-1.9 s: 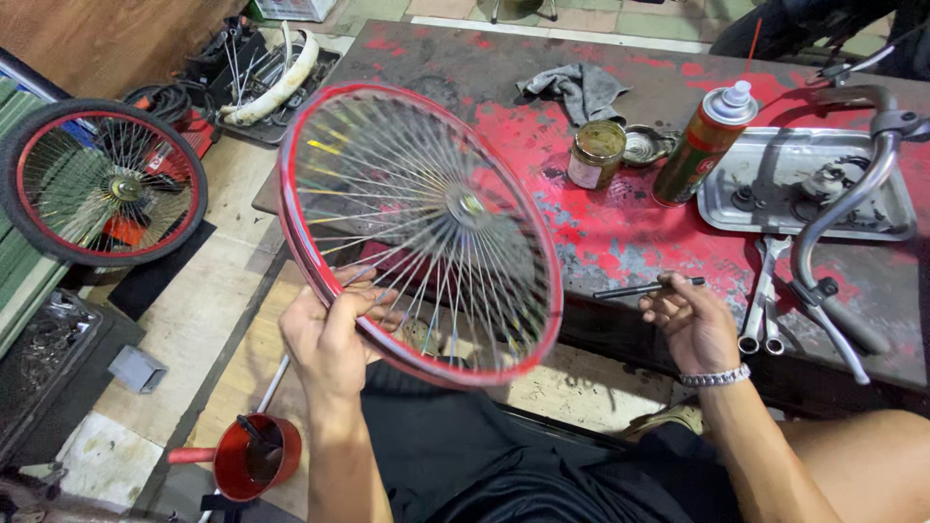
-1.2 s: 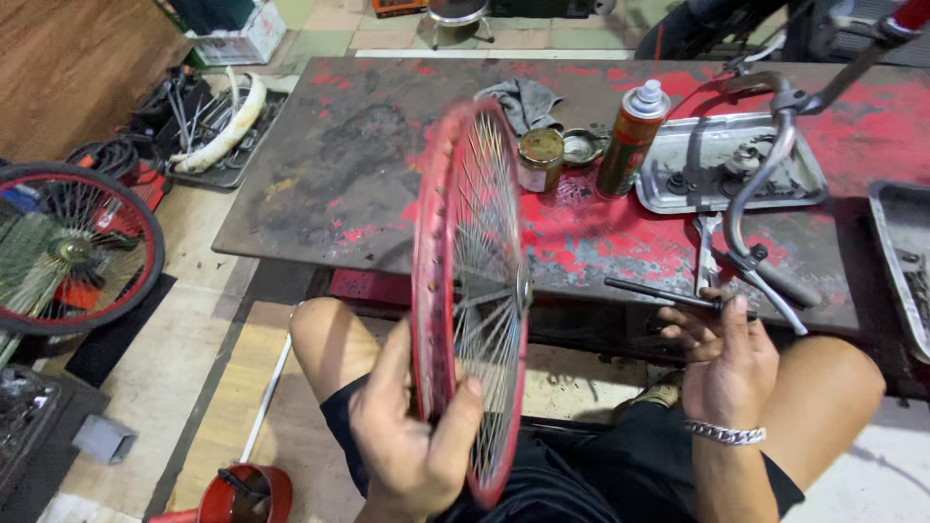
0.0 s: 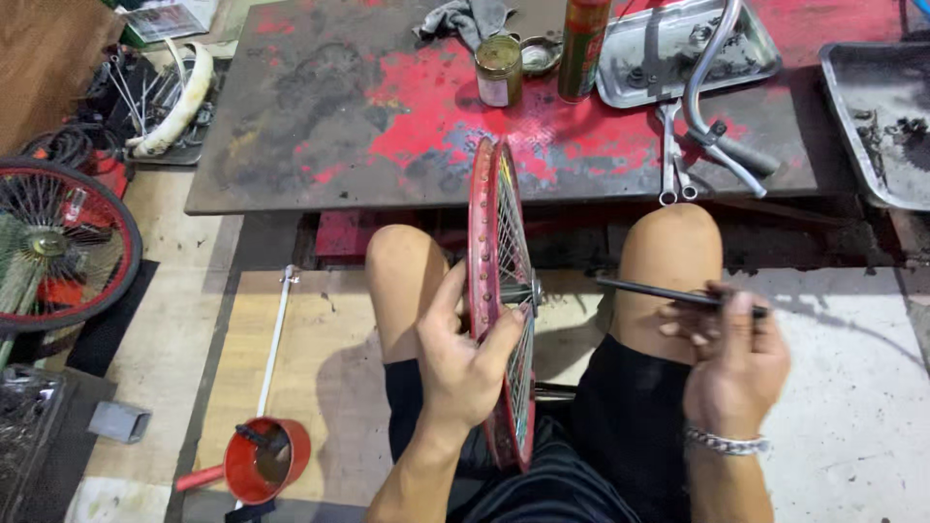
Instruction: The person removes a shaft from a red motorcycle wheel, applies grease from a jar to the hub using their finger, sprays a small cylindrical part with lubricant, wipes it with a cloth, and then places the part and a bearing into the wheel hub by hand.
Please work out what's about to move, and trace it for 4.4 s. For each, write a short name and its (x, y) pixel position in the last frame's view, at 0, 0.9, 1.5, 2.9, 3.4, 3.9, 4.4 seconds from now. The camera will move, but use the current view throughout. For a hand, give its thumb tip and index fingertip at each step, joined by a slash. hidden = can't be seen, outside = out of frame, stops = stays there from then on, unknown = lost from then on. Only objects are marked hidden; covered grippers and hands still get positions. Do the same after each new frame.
red spoked wheel: (503, 298) (470, 294) (465, 288) (518, 291) (539, 294) (593, 294) (607, 292)
black axle shaft: (677, 295) (576, 301) (549, 297) (462, 296) (478, 299) (509, 304) (518, 300)
left hand: (518, 315)/(504, 268) (436, 334)/(431, 295) (483, 358)/(457, 290) (441, 333)/(434, 321) (478, 340)/(459, 320) (504, 331)/(481, 315) (477, 323)/(493, 297)
right hand: (743, 295)/(715, 290) (621, 295)/(605, 294) (578, 288)/(575, 290) (584, 352)/(576, 322) (586, 293)/(584, 301) (603, 308)/(600, 303) (604, 299)/(601, 295)

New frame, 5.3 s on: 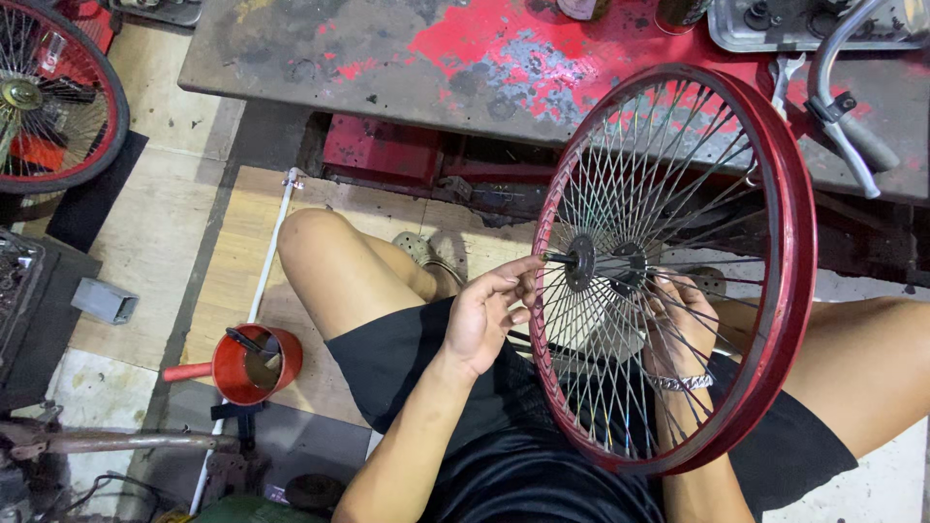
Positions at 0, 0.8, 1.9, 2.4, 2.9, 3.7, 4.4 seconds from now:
red spoked wheel: (666, 269) (667, 269) (670, 270) (671, 269) (676, 268) (700, 288) (623, 215)
black axle shaft: (559, 259) (562, 258) (564, 261) (563, 260) (565, 260) (588, 275) (569, 194)
left hand: (508, 281)/(541, 264) (538, 303)/(549, 261) (535, 292)/(544, 242) (503, 282)/(513, 252) (499, 283)/(506, 249) (584, 277)/(530, 223) (557, 188)/(517, 99)
right hand: (662, 279)/(660, 273) (664, 278)/(661, 273) (666, 280)/(662, 274) (666, 281)/(664, 275) (668, 281)/(666, 274) (709, 371)/(748, 319) (747, 274)/(750, 235)

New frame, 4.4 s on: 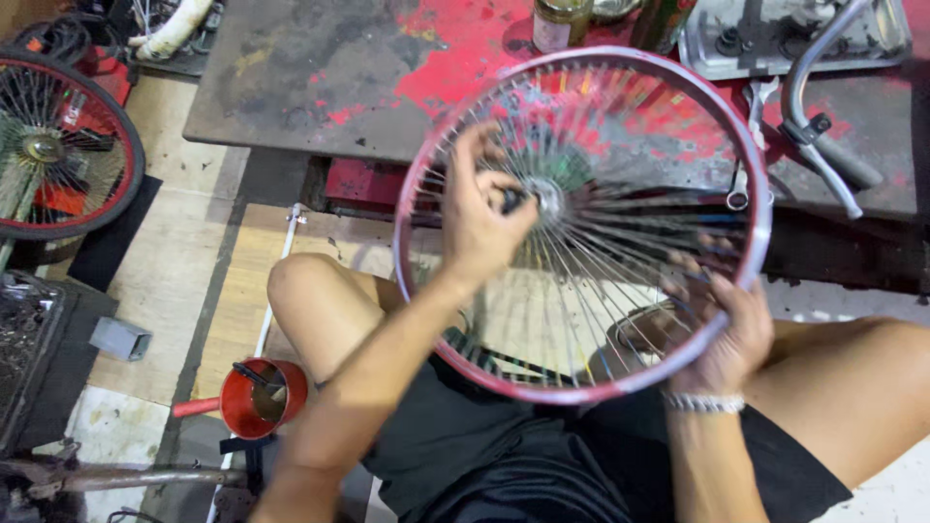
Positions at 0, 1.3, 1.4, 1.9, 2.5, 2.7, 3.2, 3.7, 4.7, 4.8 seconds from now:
red spoked wheel: (581, 222) (396, 60) (393, 59) (388, 78) stops
black axle shaft: (516, 200) (386, 25) (384, 24) (367, 107) stops
grease jar: (561, 23) (561, 23) (561, 23) outside (603, 5) (585, 63) (602, 147) (615, 161) (608, 179) (607, 186)
left hand: (534, 204)/(491, 124) (425, 75)/(373, 1) (422, 72)/(376, 1) (396, 59)/(402, 13) (376, 44)/(390, 25) (378, 44)/(397, 25) (452, 101)/(488, 57) (516, 201)/(565, 134) (514, 205)/(565, 175) (513, 211)/(568, 182)
right hand: (719, 279)/(721, 242) (581, 47)/(627, 3) (573, 40)/outside (538, 7)/outside (555, 35)/outside (549, 101)/(617, 10) (566, 177)/(632, 92) (580, 196)/(660, 104) (594, 216)/(637, 115) (599, 227)/(633, 121)

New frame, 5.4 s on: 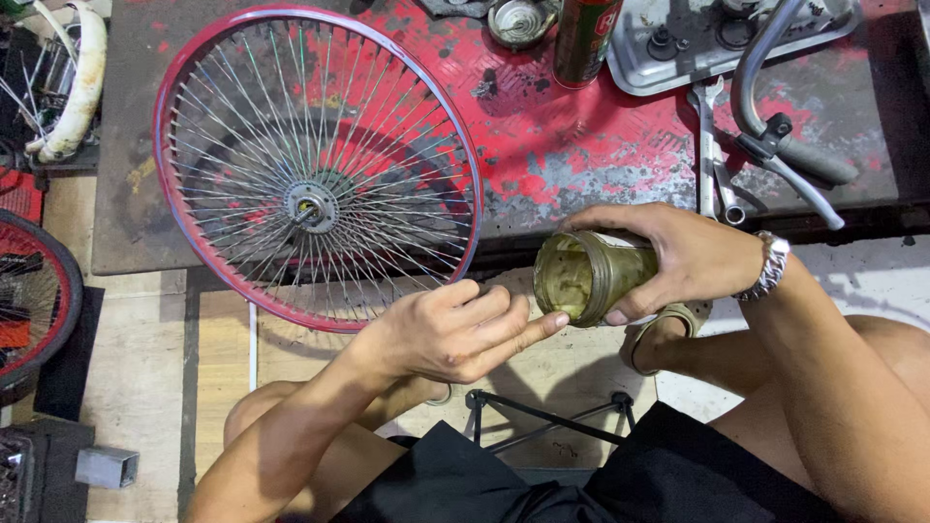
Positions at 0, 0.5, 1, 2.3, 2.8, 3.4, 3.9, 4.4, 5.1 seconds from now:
grease jar: (599, 276) (597, 272) (590, 228) (588, 226) (610, 210) (586, 238) (597, 245) (627, 145) (611, 146)
left hand: (506, 334)/(566, 308) (526, 359)/(580, 341) (454, 283)/(477, 206) (504, 330)/(534, 247) (497, 331)/(534, 283) (487, 318)/(501, 217) (492, 333)/(541, 270) (495, 319)/(528, 256) (510, 4)/(470, 4)
right hand: (610, 325)/(560, 237) (611, 308)/(559, 233) (602, 286)/(587, 175) (599, 286)/(581, 177) (633, 269)/(609, 155) (604, 290)/(577, 190) (616, 291)/(577, 200) (634, 187)/(659, 97) (634, 165)/(692, 97)

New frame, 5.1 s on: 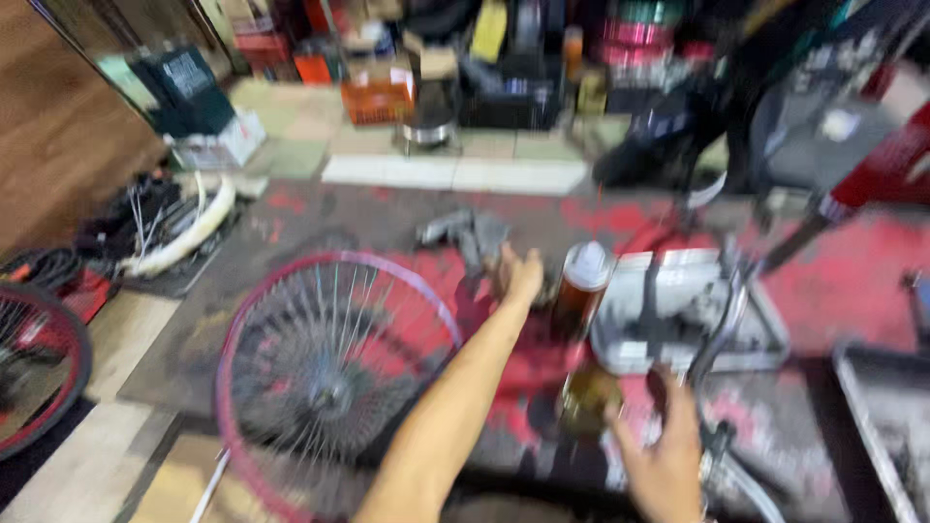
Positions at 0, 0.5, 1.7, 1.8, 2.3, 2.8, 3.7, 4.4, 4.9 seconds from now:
grey cloth: (465, 237) (482, 223) (535, 470) (499, 466) (524, 457) (501, 432) (473, 500) (534, 350) (534, 350)
small cylindrical metal part: (642, 314) (642, 314) (642, 314) (642, 314) (642, 314) (642, 314) (642, 314) (642, 314) (596, 347)
left hand: (535, 251)/(506, 241) (495, 203)/(496, 204) (484, 517)/(498, 443) (471, 489)/(497, 425) (495, 488)/(495, 431) (443, 418)/(450, 402) (491, 425)/(495, 431) (620, 337)/(616, 324) (656, 316)/(657, 310)
right hand: (611, 412)/(660, 371) (611, 381)/(635, 342) (540, 421)/(533, 411) (515, 447)/(517, 420) (558, 407)/(538, 406) (602, 390)/(541, 402) outside/(485, 429) (597, 475)/(606, 433) (696, 363)/(708, 343)

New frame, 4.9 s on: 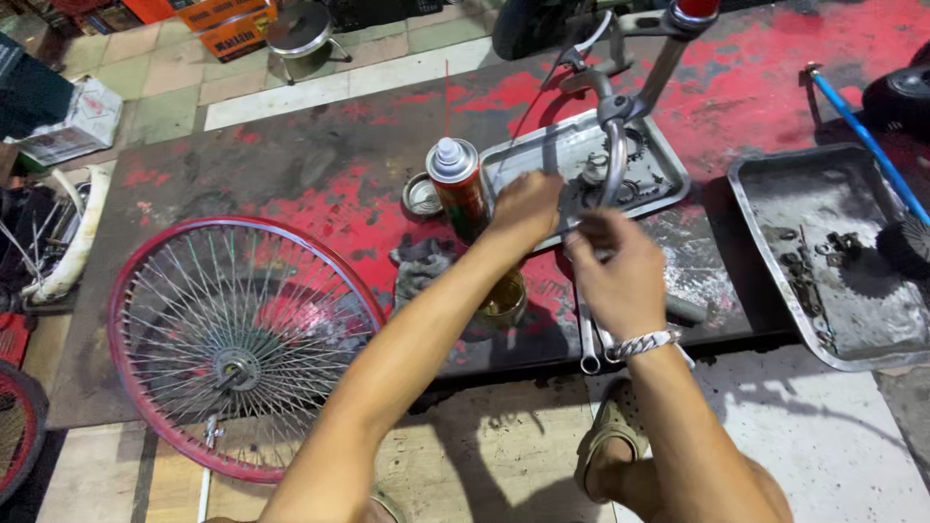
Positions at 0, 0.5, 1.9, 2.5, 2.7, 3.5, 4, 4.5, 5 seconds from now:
spray can with red straw: (459, 189) (485, 178) (510, 469) (508, 468) (508, 468) (515, 464) (515, 464) (521, 460) (567, 310)
small cylindrical metal part: (477, 254) (401, 326) (415, 350) (414, 351) (416, 351) (420, 346) stops
left hand: (548, 206)/(549, 199) (389, 338)/(398, 306) (424, 361)/(409, 327) (424, 362)/(409, 328) (424, 362)/(410, 329) (426, 361)/(410, 319) stops
right hand: (568, 242)/(578, 219) (459, 194)/(519, 136) (498, 470)/(500, 403) (495, 469)/(493, 403) (495, 471)/(493, 401) (501, 465)/(504, 397) (502, 464)/(504, 396) (508, 456)/(514, 390) (570, 298)/(622, 256)

